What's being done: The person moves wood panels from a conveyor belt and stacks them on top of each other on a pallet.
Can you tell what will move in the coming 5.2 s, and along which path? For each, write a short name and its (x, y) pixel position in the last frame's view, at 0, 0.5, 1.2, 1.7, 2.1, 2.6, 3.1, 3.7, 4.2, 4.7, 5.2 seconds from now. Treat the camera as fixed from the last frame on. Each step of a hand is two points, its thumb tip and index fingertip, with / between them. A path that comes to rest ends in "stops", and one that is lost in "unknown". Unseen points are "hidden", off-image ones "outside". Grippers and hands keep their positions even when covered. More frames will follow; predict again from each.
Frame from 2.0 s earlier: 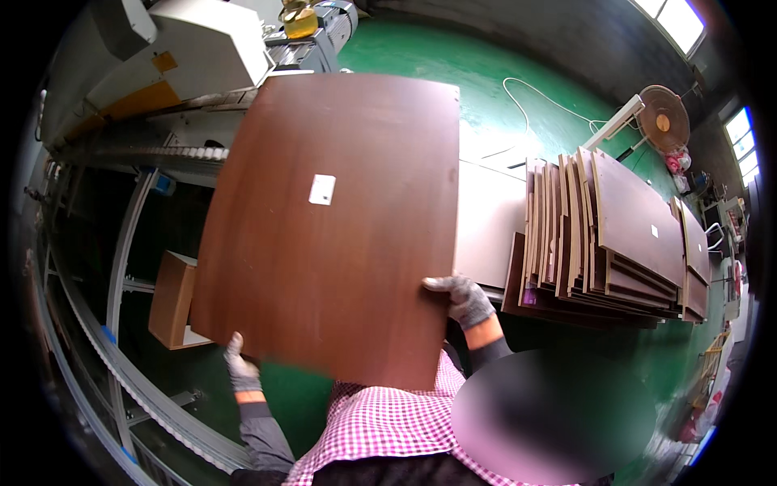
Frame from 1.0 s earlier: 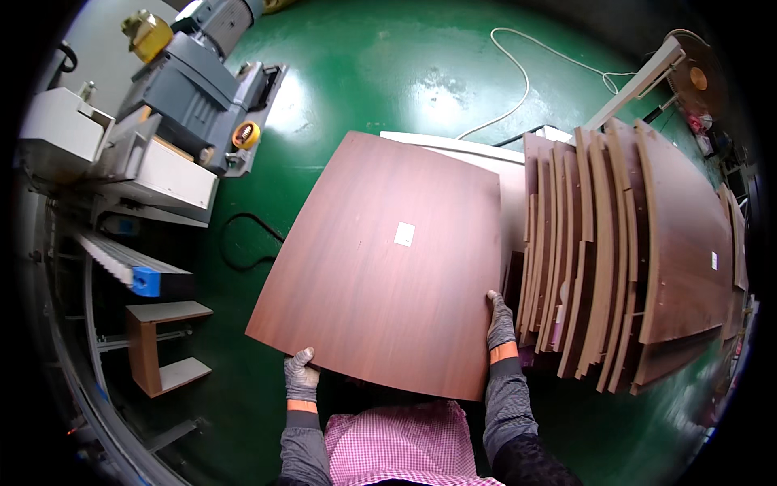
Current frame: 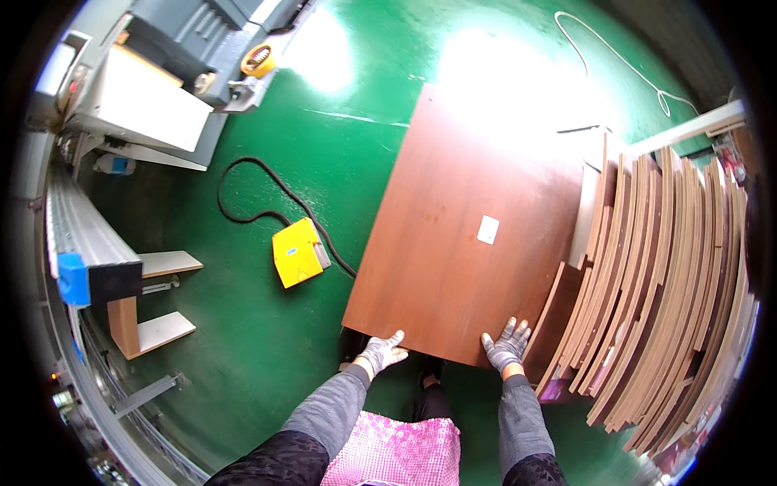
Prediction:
large brown wood panel: (474, 228) (472, 229) (435, 222) stops
narrow grooved wood panel: hidden (34, 232) (34, 232) (50, 233) (46, 267) (57, 393) (298, 479) (499, 260) (535, 253) (521, 266) (521, 266)
left hand: (399, 331)/(398, 336) (339, 374)/(339, 379) (105, 380)/(116, 375) (64, 325)/(73, 321) (85, 362)/(89, 348) outside/(157, 459) outside/(214, 460) (432, 390)/(430, 375) (445, 434)/(458, 427) (252, 376)/(259, 371) (136, 356)/(149, 346)
right hand: (484, 338)/(515, 320) (460, 360)/(474, 341) (393, 343)/(400, 337) (277, 379)/(296, 362) (128, 331)/(131, 327) (120, 428)/(122, 403) (356, 437)/(342, 407) (504, 281)/(513, 277) (455, 362)/(475, 338) (440, 387)/(448, 370) (383, 334)/(387, 329)

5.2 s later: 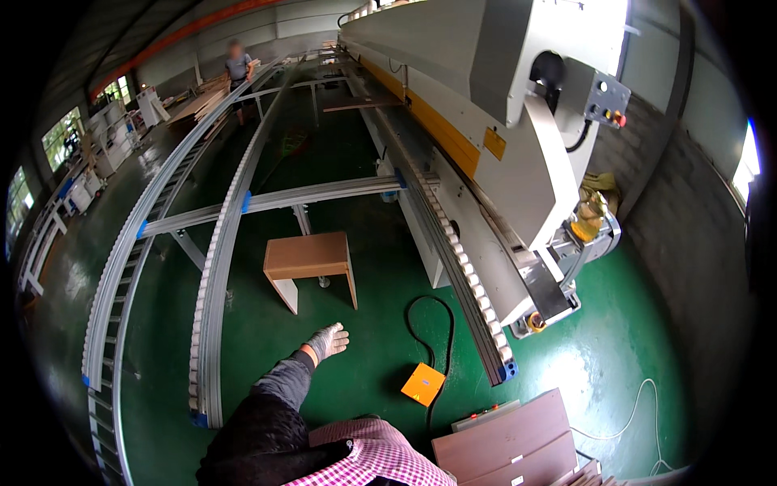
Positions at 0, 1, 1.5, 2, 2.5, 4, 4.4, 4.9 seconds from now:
narrow plain wood panel: (362, 106) (362, 106) (362, 106) (362, 106) (362, 106) (475, 308) (557, 421) (547, 456)
left hand: (337, 323)/(343, 327) (305, 243)/(310, 251) (310, 230)/(319, 238) (314, 218)/(320, 225) (299, 194)/(298, 196) (339, 326)/(351, 327) (372, 431)/(389, 418) (438, 467)/(442, 456)
right hand: (444, 458)/(442, 458) (431, 468)/(428, 470) (426, 465)/(425, 465) (419, 477)/(420, 471) (403, 484)/(406, 482) (411, 336)/(416, 329) (448, 452)/(458, 431) (481, 480)/(484, 469)

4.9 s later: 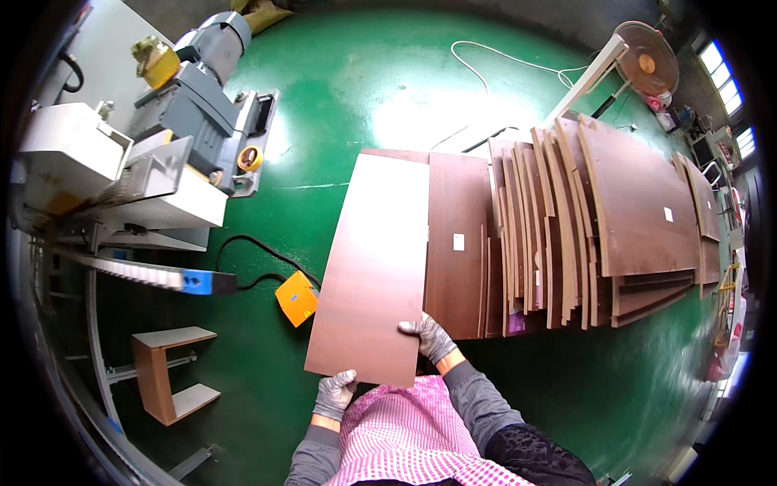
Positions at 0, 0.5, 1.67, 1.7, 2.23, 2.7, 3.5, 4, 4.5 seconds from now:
narrow plain wood panel: (376, 258) (392, 234) (390, 241) stops
large grooved wood panel: hidden hidden hidden hidden (56, 299) (56, 299) (90, 287) (103, 284) (128, 286)
left hand: (353, 374)/(346, 357) (373, 324)/(371, 319) (343, 347)/(330, 330) (339, 353)/(328, 333) (256, 368)/(240, 359) (208, 389)/(209, 390) (91, 382)/(92, 383) (110, 378)/(122, 373) (89, 348)/(82, 347)
right hand: (402, 325)/(394, 306) (409, 307)/(416, 304) (445, 372)/(438, 372) (445, 375)/(438, 376) (421, 399)/(417, 398) (392, 375)/(391, 374) (130, 360)/(147, 355) (111, 345)/(118, 335) (146, 360)/(155, 356)

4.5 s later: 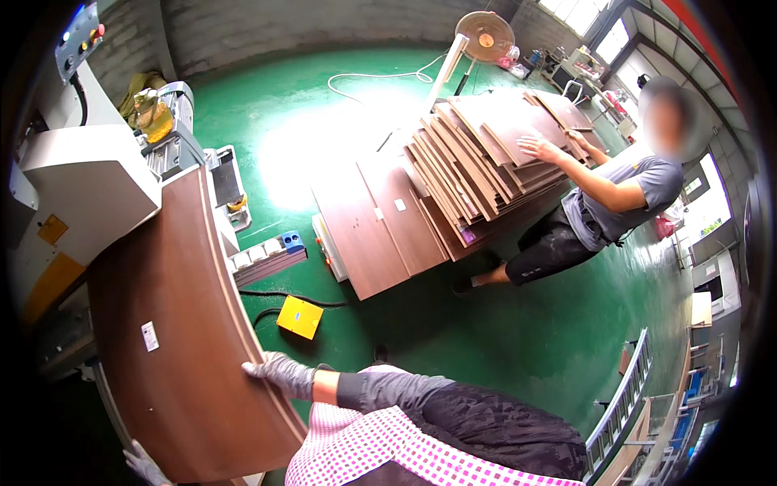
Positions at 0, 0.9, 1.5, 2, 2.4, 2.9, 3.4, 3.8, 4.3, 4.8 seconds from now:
large grooved wood panel: (170, 334) (279, 303) (306, 285) (351, 247) (411, 196) (504, 173) (532, 162) (524, 160) (525, 159) (515, 160)
large grooved wood panel: hidden hidden hidden hidden hidden hidden (200, 262) (200, 262) (153, 316) (133, 342)
left hand: (134, 441)/(123, 448) (183, 386)/(192, 395) (190, 355)/(199, 363) (240, 313)/(244, 326) (316, 211)/(316, 222) (436, 148)/(433, 154) (491, 144)/(471, 145) (366, 191)/(351, 180) (205, 420)/(193, 430) (202, 467)/(207, 482)
right hand: (244, 366)/(245, 367) (393, 322)/(390, 325) (431, 315)/(424, 320) (468, 286)/(461, 287) (510, 246)/(502, 249) (559, 219)/(550, 220) (579, 206)/(568, 209) (551, 200)/(550, 201) (551, 219)/(554, 216) (548, 283)/(552, 277)

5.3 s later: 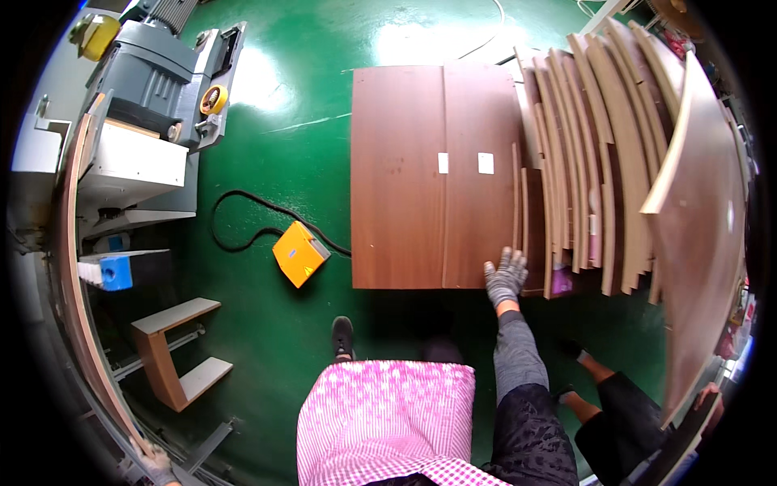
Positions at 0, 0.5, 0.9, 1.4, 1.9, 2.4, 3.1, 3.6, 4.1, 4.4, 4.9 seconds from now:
narrow grooved wood panel: (482, 166) (468, 174) (493, 174) stops
large grooved wood panel: (73, 292) (80, 318) hidden hidden hidden hidden hidden hidden hidden hidden hidden
wood panel with purple sticker: hidden hidden hidden hidden hidden hidden hidden hidden (69, 310) (75, 331) (74, 399)
left hand: (133, 441)/(130, 435) (184, 470)/(188, 465) outside (182, 476)/(192, 455) (175, 449)/(194, 422) (603, 263)/(586, 247) (660, 240)/(625, 218) (153, 406)/(149, 401) (118, 379)/(111, 366) (136, 415)/(142, 400) (180, 449)/(175, 426)
right hand: (486, 265)/(510, 248) (426, 230)/(458, 210) (219, 26)/outside (159, 236)/(238, 247) (702, 325)/(690, 321) (710, 320)/(696, 336) (690, 261)/(682, 247) (672, 213)/(656, 197) (198, 386)/(202, 379) (131, 382)/(156, 355) (185, 383)/(193, 370)

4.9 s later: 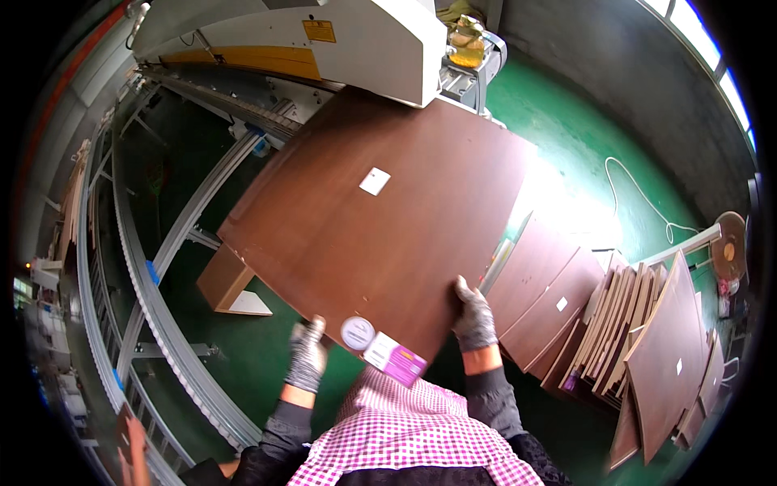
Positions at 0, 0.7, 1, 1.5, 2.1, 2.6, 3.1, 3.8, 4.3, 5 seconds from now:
narrow grooved wood panel: (559, 306) (559, 306) (559, 306) (559, 306) (559, 306) (524, 280) (533, 298) (473, 330) (494, 316) (478, 271)
wood panel with purple sticker: (376, 213) (455, 220) (542, 236) (634, 312) (662, 305) (667, 299) stops
left hand: (323, 317)/(311, 303) (310, 188)/(314, 198) (401, 161)/(403, 165) (551, 212)/(567, 216) (604, 260)/(602, 236) (465, 301)/(457, 296) (467, 310)/(460, 299) (419, 346)/(407, 346) (441, 329)/(432, 334) (413, 322)/(397, 325)
right hand: (462, 274)/(453, 275) (511, 332)/(513, 330) (565, 361)/(562, 357) (641, 419)/(633, 418) (639, 381)/(656, 374) (576, 344)/(585, 334) (497, 331)/(513, 341) (460, 360)/(457, 373) (479, 326)/(469, 333) (491, 283)/(486, 292)

